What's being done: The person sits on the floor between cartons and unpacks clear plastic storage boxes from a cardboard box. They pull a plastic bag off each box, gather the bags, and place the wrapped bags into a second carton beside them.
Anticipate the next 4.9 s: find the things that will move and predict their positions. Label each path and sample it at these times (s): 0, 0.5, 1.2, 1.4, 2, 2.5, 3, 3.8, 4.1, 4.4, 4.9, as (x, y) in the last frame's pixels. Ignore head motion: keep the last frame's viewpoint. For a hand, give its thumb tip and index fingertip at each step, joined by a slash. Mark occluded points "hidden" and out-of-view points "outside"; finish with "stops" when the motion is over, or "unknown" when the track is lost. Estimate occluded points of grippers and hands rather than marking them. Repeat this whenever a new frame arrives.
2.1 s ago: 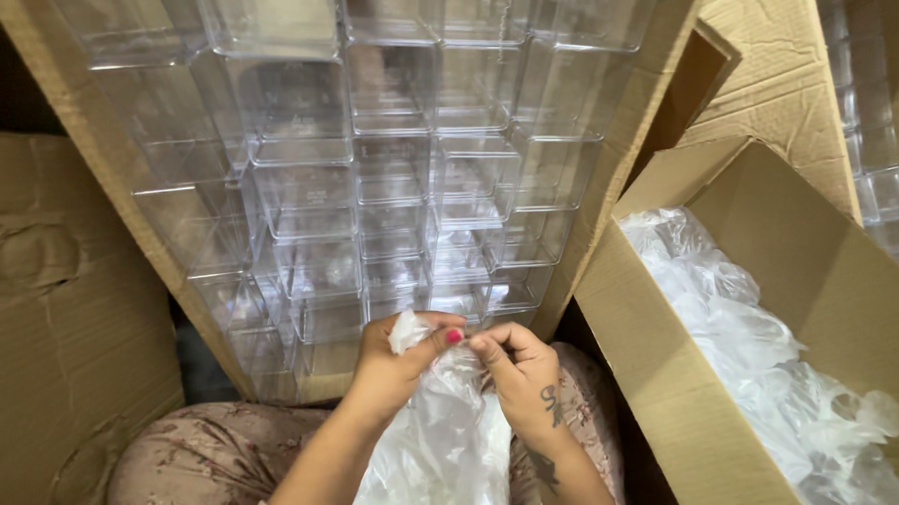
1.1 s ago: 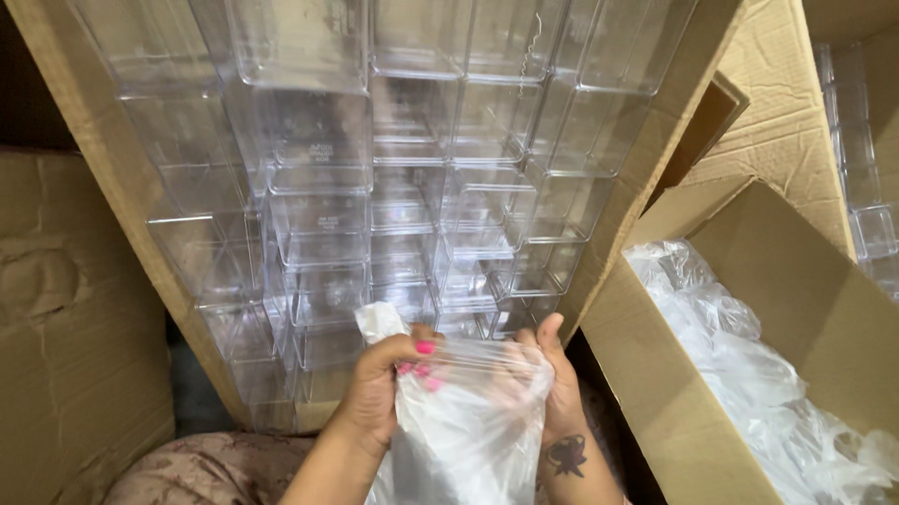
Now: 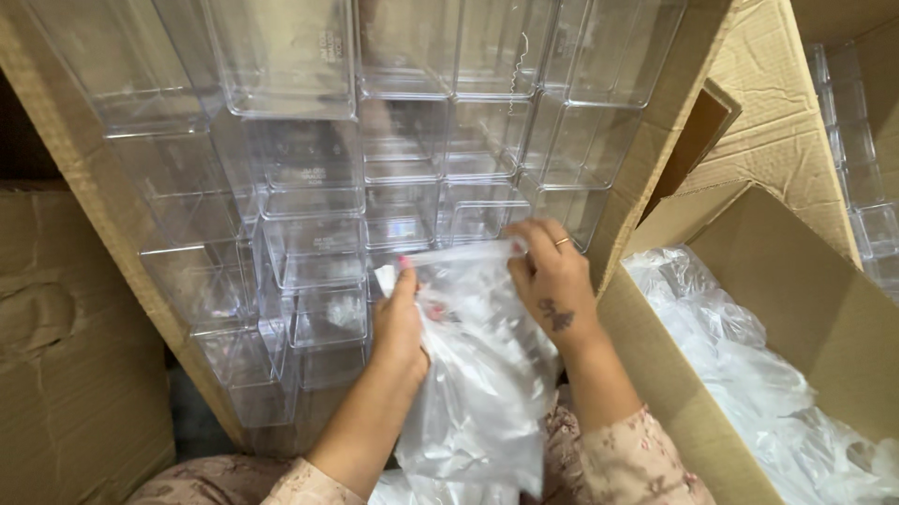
bunch of thin plastic bags: (435, 358) (464, 389) (448, 375) (433, 377) (428, 400) (423, 461) (396, 446) (411, 443) (408, 444) (410, 448) (417, 444)
thin clear plastic bag: (478, 365) (499, 396) (480, 376) (473, 371) (466, 395) (450, 411) (436, 465) outside outside outside outside
clear plastic box: (485, 241) (501, 250) (475, 290) (477, 307) (476, 352) (448, 399) outside outside outside outside outside
left hand: (406, 263)/(431, 283) (435, 288)/(472, 286) (440, 286)/(438, 255) (435, 278)/(451, 264) (448, 315)/(459, 306) (428, 323)/(429, 343) (437, 331)/(434, 348) (414, 378)/(413, 346) (410, 371)/(408, 351) (415, 378)/(415, 354) (416, 379)/(412, 357)
right hand: (514, 258)/(506, 228) (545, 273)/(514, 237) (536, 333)/(517, 288) (535, 340)/(519, 305) (503, 349)/(503, 303) (497, 349)/(468, 342) outside/(412, 473) outside/(879, 482) outside/(850, 493) outside/(837, 484) outside

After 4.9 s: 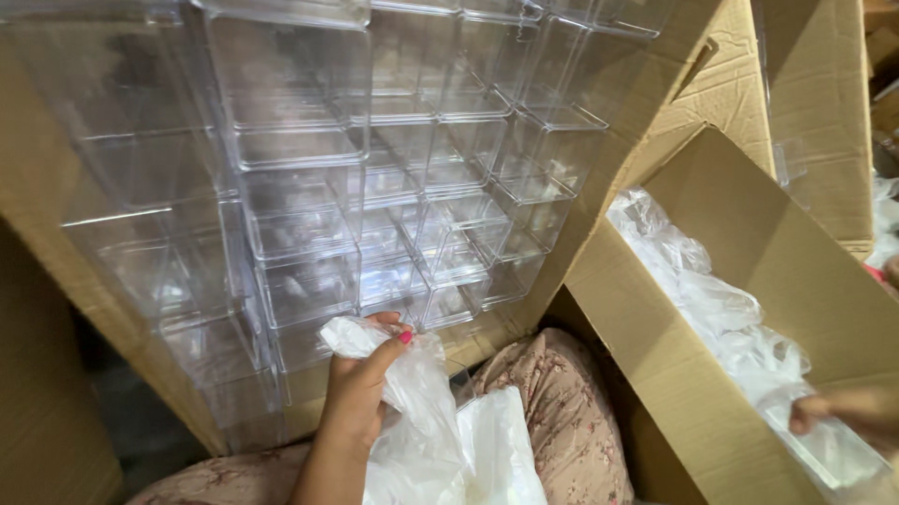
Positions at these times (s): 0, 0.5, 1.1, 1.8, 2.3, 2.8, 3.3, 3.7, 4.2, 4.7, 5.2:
bunch of thin plastic bags: (414, 407) (372, 393) (377, 400) (401, 415) (439, 438) (414, 411) (453, 398) (456, 387) (453, 411) (440, 409) (421, 419)
thin clear plastic bag: (822, 435) (868, 430) (838, 442) (777, 390) hidden hidden hidden hidden (856, 439) stops
clear plastic box: (829, 442) (859, 458) (815, 457) (768, 410) hidden hidden hidden hidden hidden hidden hidden
thin clear plastic bag: hidden hidden hidden hidden (466, 426) (487, 398) (499, 360) (485, 357) (486, 369) (485, 375) (474, 381)
clear plastic box: hidden hidden hidden hidden hidden (451, 270) (467, 251) (464, 266) (473, 334) (471, 346) (461, 374)
left hand: (405, 341)/(394, 319) (367, 382)/(368, 356) (375, 353)/(367, 332) (412, 364)/(399, 340) (464, 354)/(462, 345) (396, 331)/(404, 331) (406, 297)/(431, 303) (413, 281)/(428, 278) (460, 318)/(465, 306) (433, 317)/(433, 305) (398, 300)/(414, 326)
right hand: (779, 424)/(776, 434) (853, 446)/(832, 416) (779, 437)/(759, 394) (729, 401)/(752, 374) (471, 402)/(474, 351) (546, 310)/(532, 308) (474, 270)/(509, 258) (497, 273)/(509, 280) (503, 302)/(487, 288) (530, 302)/(521, 273) (499, 324)/(459, 325)

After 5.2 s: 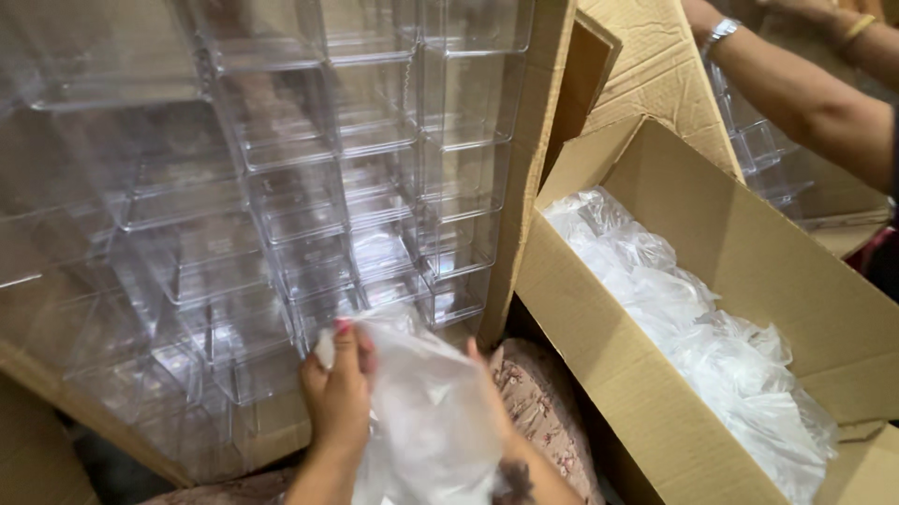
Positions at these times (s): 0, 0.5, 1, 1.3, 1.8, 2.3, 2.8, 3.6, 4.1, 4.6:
bunch of thin plastic bags: (372, 442) (331, 434) (358, 444) (382, 460) (372, 477) (382, 476) (386, 477) (386, 476) (384, 495) (398, 468)
thin clear plastic bag: (428, 400) (466, 352) (572, 198) (568, 204) stops
clear plastic box: (435, 393) (483, 346) (578, 208) hidden hidden hidden hidden hidden hidden hidden
thin clear plastic bag: hidden hidden hidden hidden (410, 449) (417, 456) (415, 452) (416, 451) (409, 440) (400, 420)
left hand: (344, 327)/(365, 350) (251, 334)/(268, 360) (316, 401)/(310, 353) (365, 386)/(360, 363) (375, 389)/(371, 370) (389, 380)/(389, 373) (384, 390)/(382, 372) (382, 378)/(391, 385) (314, 377)/(334, 421) (345, 381)/(377, 366)
right hand: (462, 339)/(427, 344) (504, 401)/(529, 284) (547, 210)/(577, 184) (436, 331)/(435, 319) (412, 370)/(407, 363) (412, 381)/(411, 380) (412, 392)/(413, 350) (422, 378)/(419, 384) (453, 328)/(421, 364) (343, 337)/(351, 302)

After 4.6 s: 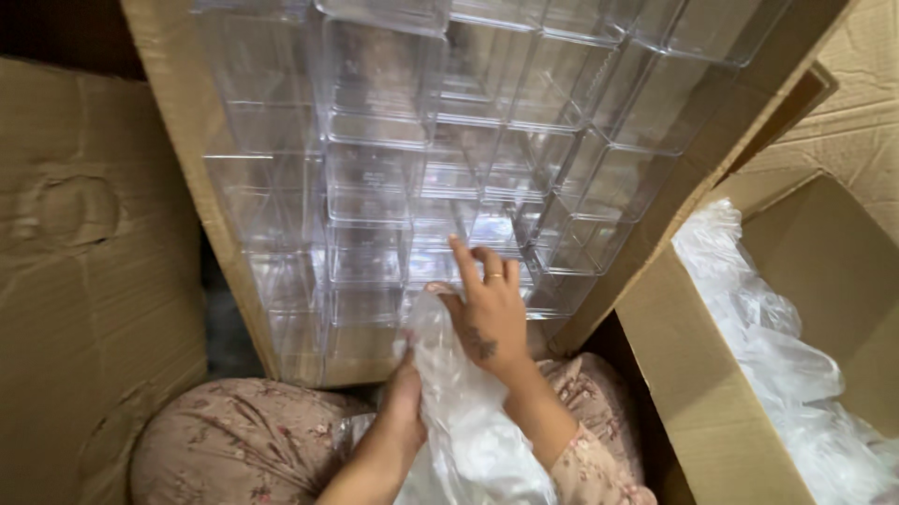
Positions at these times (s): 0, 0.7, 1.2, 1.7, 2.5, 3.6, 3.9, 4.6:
bunch of thin plastic bags: (442, 435) (436, 440) (437, 447) (436, 462) (387, 426) (378, 460) (375, 445) (406, 437)
thin clear plastic bag: (464, 393) (450, 398) (470, 414) (494, 445) (658, 301) (739, 242) (731, 240) (735, 247)
clear plastic box: (464, 274) (449, 307) (470, 386) (502, 438) (678, 317) (728, 258) (720, 254) hidden
left hand: (417, 338)/(447, 335) (402, 333)/(423, 320) (444, 362)/(455, 352) (462, 391)/(448, 394) (364, 300)/(367, 315) (408, 409)/(406, 390) (391, 380)/(386, 372) (413, 360)/(398, 328)
right hand: (442, 298)/(459, 268) (422, 311)/(436, 301) (507, 349)/(495, 332) (510, 342)/(489, 338) (660, 388)/(729, 321) (708, 255)/(735, 244) (707, 257)/(734, 244) (587, 330)/(579, 320)

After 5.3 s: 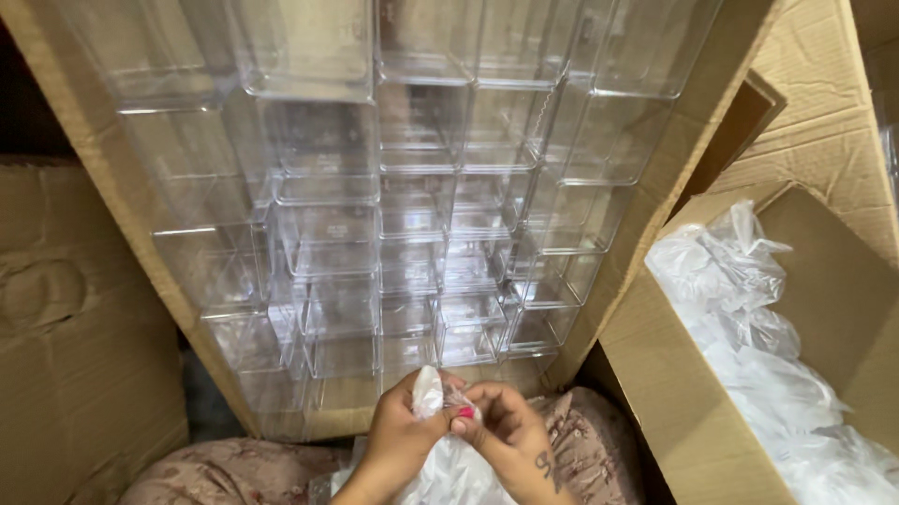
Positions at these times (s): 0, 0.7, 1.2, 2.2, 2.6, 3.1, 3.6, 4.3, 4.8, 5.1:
bunch of thin plastic bags: (442, 456) (434, 473) outside outside (410, 472) (430, 465) outside outside outside outside
thin clear plastic bag: (464, 463) (461, 481) outside outside (464, 452) (480, 437) (513, 468) outside outside outside
clear plastic box: hidden hidden hidden hidden (469, 346) (470, 337) (465, 413) outside (518, 476) (499, 448)
left hand: (454, 409)/(455, 389) (441, 416)/(448, 398) (448, 467)/(445, 422) (396, 498)/outside (412, 361)/(412, 365) (435, 345)/(432, 329) (429, 402)/(423, 389) outside (461, 476)/(471, 502) (453, 471)/(453, 441)
right hand: (462, 429)/(469, 399) (467, 421)/(466, 402) (494, 446)/(495, 430) (544, 459)/outside (504, 353)/(506, 334) (494, 338)/(507, 317) (509, 374)/(500, 359) outside outside/(563, 495) (554, 486)/(546, 449)

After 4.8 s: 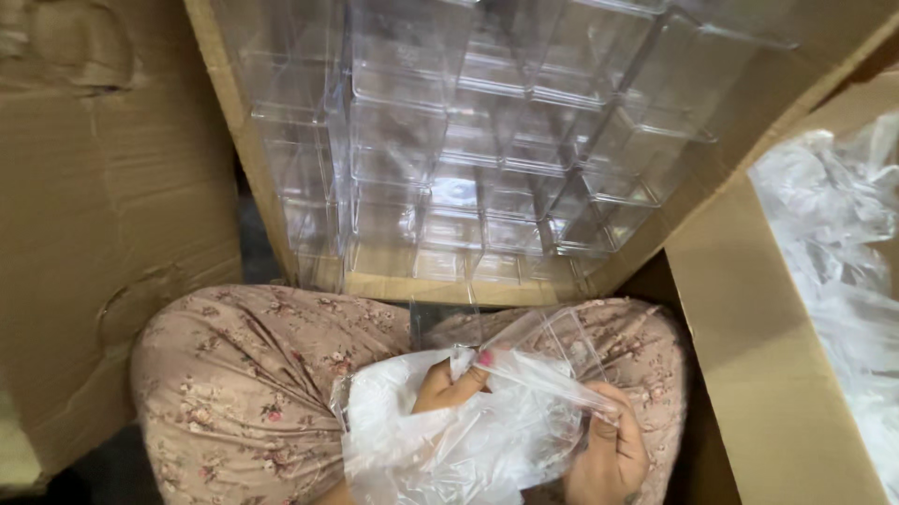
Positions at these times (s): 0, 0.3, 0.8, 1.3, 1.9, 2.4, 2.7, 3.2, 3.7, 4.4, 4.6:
bunch of thin plastic bags: (400, 407) (414, 403) (430, 427) (435, 436) (443, 475) (427, 457) (442, 453) (464, 466) (418, 459) (429, 375) (432, 362)
thin clear plastic bag: (485, 428) (448, 420) (443, 412) (443, 409) (399, 367) (450, 440) (478, 411) (557, 412) (509, 439) (829, 232) (808, 216)
clear plastic box: (545, 368) (532, 337) (495, 353) (497, 369) (481, 375) (497, 375) (504, 355) (571, 362) (514, 395) (829, 246) (804, 230)
left hand: (487, 358)/(491, 384) (483, 350)/(486, 324) (451, 355)/(456, 330) (457, 359)/(464, 336) (457, 337)/(466, 316) (455, 341)/(466, 322) (443, 343)/(462, 306) (507, 360)/(503, 329) (452, 333)/(454, 312) (420, 337)/(423, 298) (423, 337)/(428, 295)
right hand: (606, 408)/(588, 392) (584, 381)/(580, 348) (536, 352)/(536, 345) (531, 336)/(536, 327) (521, 352)/(516, 336) (535, 341)/(531, 320) (569, 353)/(487, 319) (644, 382)/(586, 312) (576, 408)/(515, 368) (781, 267)/(850, 237) (747, 244)/(810, 225)

